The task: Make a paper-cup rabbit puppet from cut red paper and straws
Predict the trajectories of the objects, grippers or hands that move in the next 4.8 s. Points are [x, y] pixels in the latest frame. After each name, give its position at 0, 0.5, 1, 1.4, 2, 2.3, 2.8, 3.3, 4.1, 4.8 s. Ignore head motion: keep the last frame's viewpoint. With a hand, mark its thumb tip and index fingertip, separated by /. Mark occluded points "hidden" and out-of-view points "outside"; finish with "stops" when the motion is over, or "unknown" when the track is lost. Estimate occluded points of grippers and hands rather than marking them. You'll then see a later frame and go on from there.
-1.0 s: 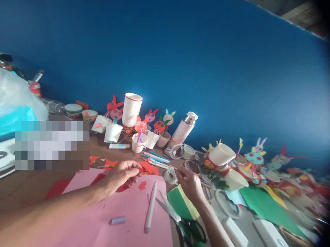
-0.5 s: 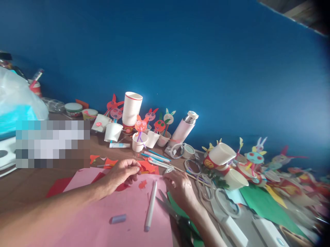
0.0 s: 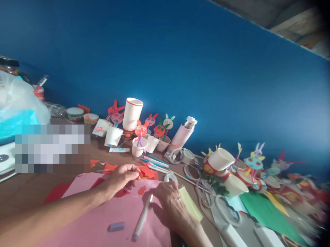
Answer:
white marker pen: [143, 217] [130, 215] [152, 185] [168, 166] [174, 184] [172, 189] [168, 197] [166, 198] [150, 200] [144, 202]
right hand: [155, 204]/[149, 195] [145, 210]/[144, 205] [163, 192]/[161, 193] [174, 176]/[170, 175] [161, 184]/[159, 183] [162, 182]/[158, 179] [157, 187]/[155, 182] [156, 189]/[153, 182] [152, 197]/[142, 185] [148, 197]/[139, 184]

